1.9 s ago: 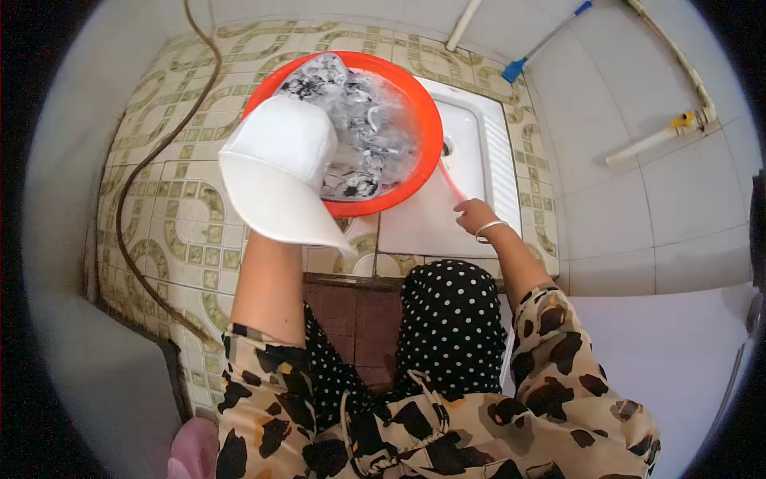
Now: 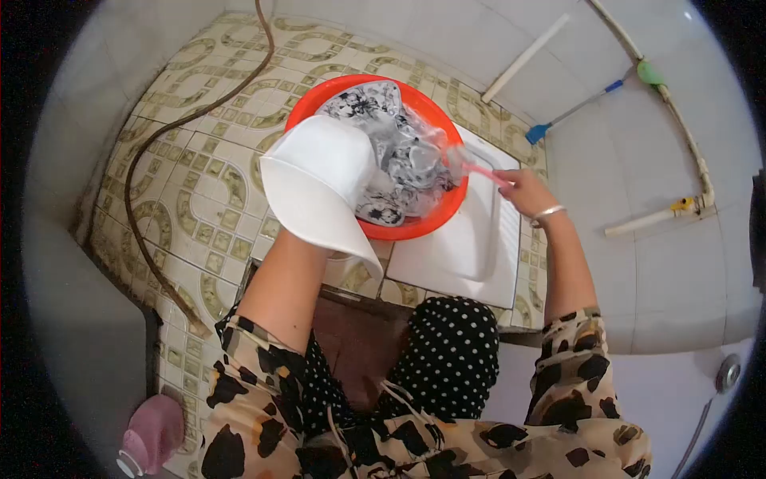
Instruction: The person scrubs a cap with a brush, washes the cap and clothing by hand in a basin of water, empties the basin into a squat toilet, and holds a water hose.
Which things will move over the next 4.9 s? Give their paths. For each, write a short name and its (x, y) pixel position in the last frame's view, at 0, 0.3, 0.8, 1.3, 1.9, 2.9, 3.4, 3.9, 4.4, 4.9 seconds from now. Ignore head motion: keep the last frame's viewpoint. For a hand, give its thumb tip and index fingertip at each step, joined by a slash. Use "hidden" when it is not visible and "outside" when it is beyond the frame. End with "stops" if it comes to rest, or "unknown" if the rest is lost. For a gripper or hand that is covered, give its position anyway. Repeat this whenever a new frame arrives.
white baseball cap: hidden (333, 199) (342, 204) (358, 176) (400, 154) (428, 151) (456, 194) (501, 198) (507, 202) (488, 199)
black-and-white floral cloth hat: (393, 150) (393, 150) (393, 150) (393, 150) (350, 149) (384, 176) (392, 177) (403, 141) (419, 161) (372, 160)
pink scrub brush: (475, 169) (540, 250) (521, 326) (529, 310) stops
right hand: (504, 192)/(497, 182) (541, 269)/(540, 260) (512, 286)/(521, 272) (394, 169)/(390, 156) (387, 162)/(408, 127) (445, 135)/(430, 149) (505, 175)/(475, 160) (543, 191)/(514, 170) (547, 196)/(519, 179) (530, 190)/(506, 175)

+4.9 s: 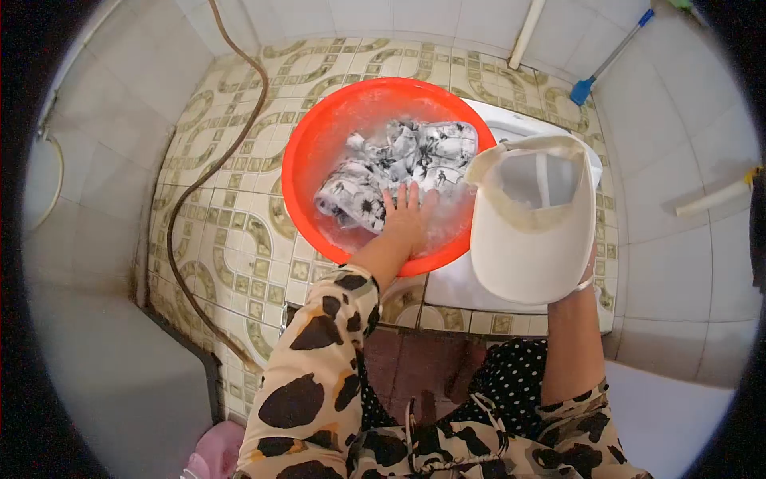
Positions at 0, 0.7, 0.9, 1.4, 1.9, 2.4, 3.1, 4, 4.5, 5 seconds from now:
white baseball cap: (534, 216) (541, 212) (495, 222) (494, 164) (622, 113) (427, 197) (377, 149) (431, 195) (443, 212) (615, 193)
black-and-white floral cloth hat: (395, 171) (413, 153) (463, 194) (439, 272) (588, 326) (470, 314) (466, 276) (479, 317) (490, 320) (593, 264)
left hand: (432, 233)/(428, 189) (414, 68)/(404, 86) (516, 126)/(486, 135) (482, 135)/(455, 105) unknown
right hand: (589, 195)/(553, 176) (595, 187)/(552, 173) (557, 186)/(509, 175) (555, 187)/(506, 174) (535, 184)/(505, 169) (494, 160)/(487, 145) (497, 202)/(457, 202) (529, 169)/(508, 152) (582, 194)/(531, 169) (659, 211)/(644, 185)

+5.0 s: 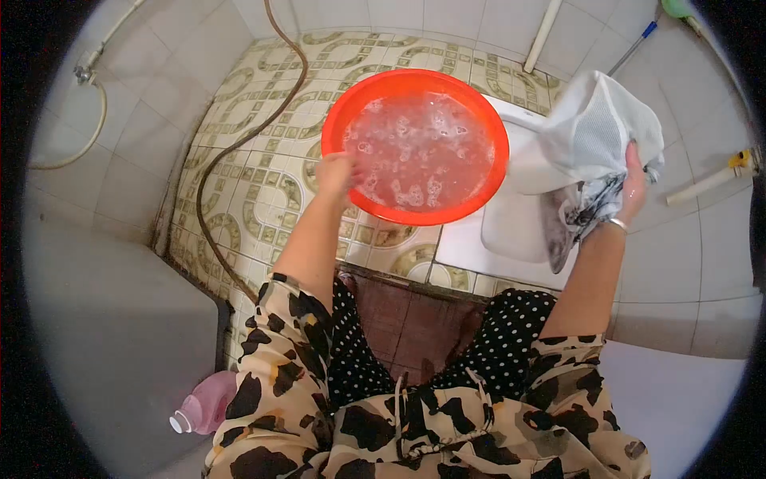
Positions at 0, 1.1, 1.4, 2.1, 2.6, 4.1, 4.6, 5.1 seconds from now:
white baseball cap: (589, 134) (608, 168) (603, 160) (602, 152) (610, 155) (621, 167) (602, 158) (550, 115)
black-and-white floral cloth hat: (582, 210) (588, 215) (586, 210) (585, 207) (584, 211) (589, 215) (578, 220) (520, 171)
red plastic basin: (415, 146) (421, 135) (415, 148) (425, 141) (416, 138) (488, 50) (366, 117) (424, 93)
left hand: (357, 159)/(356, 157) (362, 152)/(368, 153) (356, 178)/(357, 179) (367, 159)/(370, 160) (345, 146)/(351, 147) (478, 74)/(475, 69) (305, 134)/(297, 137) (436, 207)/(421, 191)
right hand: (629, 142)/(616, 128) (626, 171)/(628, 178) (624, 162)/(632, 165) (624, 157)/(630, 158) (629, 158)/(634, 162) (633, 169)/(634, 170) (632, 165)/(621, 153) (574, 123)/(557, 112)

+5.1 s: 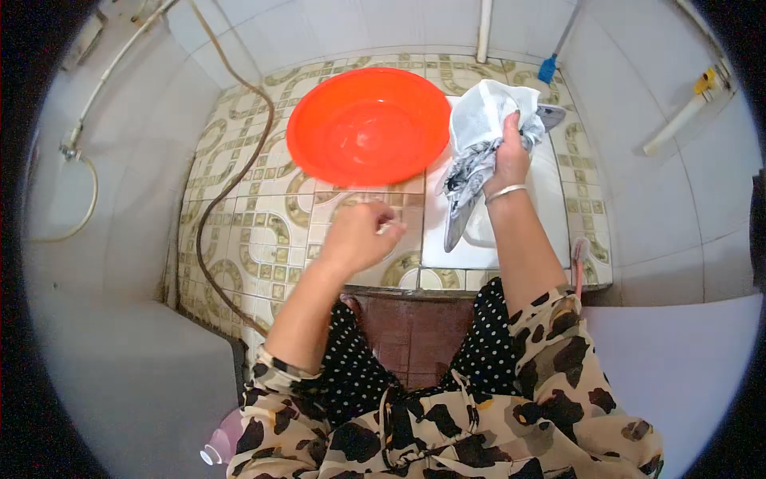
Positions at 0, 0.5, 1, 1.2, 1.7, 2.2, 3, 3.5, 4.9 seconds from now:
white baseball cap: (488, 116) (527, 121) (501, 124) (493, 113) (422, 120) (425, 122) (344, 18) (291, 125) (291, 125)
black-and-white floral cloth hat: (472, 176) (513, 180) (495, 191) (469, 176) (428, 195) (440, 186) (360, 59) (324, 129) (324, 129)
red plastic basin: (369, 127) (386, 124) (310, 129) (300, 128) stops
brown water hose: (249, 165) (249, 165) (249, 165) (249, 165) (249, 165) (249, 165) (249, 165) (249, 165) (208, 162)
left hand: (401, 227)/(386, 214) (387, 189)/(369, 163) (347, 180)/(336, 181) (449, 206)/(456, 233) (333, 154)/(377, 136) (373, 160)/(384, 147) (422, 288)/(419, 267) (363, 269)/(366, 253) (162, 213)/(162, 225)
right hand: (517, 115)/(500, 108) (543, 107)/(523, 98) (526, 113)/(507, 108) (508, 107)/(498, 104) (427, 145)/(417, 134) (442, 136)/(416, 124) (297, 4)/(296, 10) (350, 170)/(349, 172) (417, 280)/(418, 277)

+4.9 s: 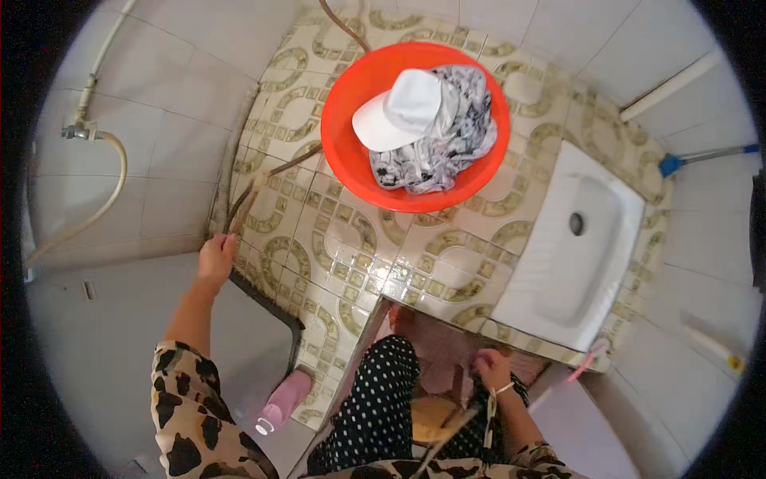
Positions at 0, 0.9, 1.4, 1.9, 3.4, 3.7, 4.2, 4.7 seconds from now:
brown water hose: (293, 162) (318, 222) (356, 224) (364, 238) (421, 262) (417, 276) (424, 267) (413, 270)
left hand: (233, 236)/(233, 243) (322, 246)/(318, 260) (329, 193)/(332, 210) (298, 136)/(297, 147) (326, 172)/(336, 183) (346, 190)/(363, 204) (315, 171)/(331, 179) (329, 167)/(346, 181)
right hand: (482, 359)/(483, 352) (575, 254)/(573, 259) unknown

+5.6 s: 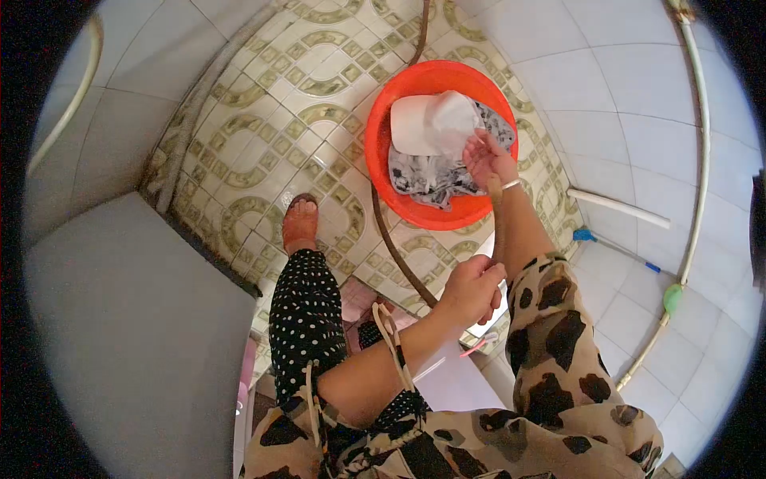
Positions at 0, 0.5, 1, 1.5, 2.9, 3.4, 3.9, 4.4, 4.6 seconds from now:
left hand: (503, 269)/(503, 277) (493, 263)/(497, 273) (488, 255)/(492, 265) (501, 266)/(505, 278) (496, 273)/(499, 283) (482, 260)/(486, 267) (503, 277)/(503, 288) (492, 267)/(494, 277) (485, 262)/(489, 275)
right hand: (488, 134)/(476, 133) (489, 129)/(483, 133) (466, 140)/(453, 146) (483, 138)/(478, 146) (469, 164)/(462, 168) (463, 166)/(456, 170) (471, 154)/(463, 157) (470, 158)/(463, 162) (462, 159)/(451, 163)

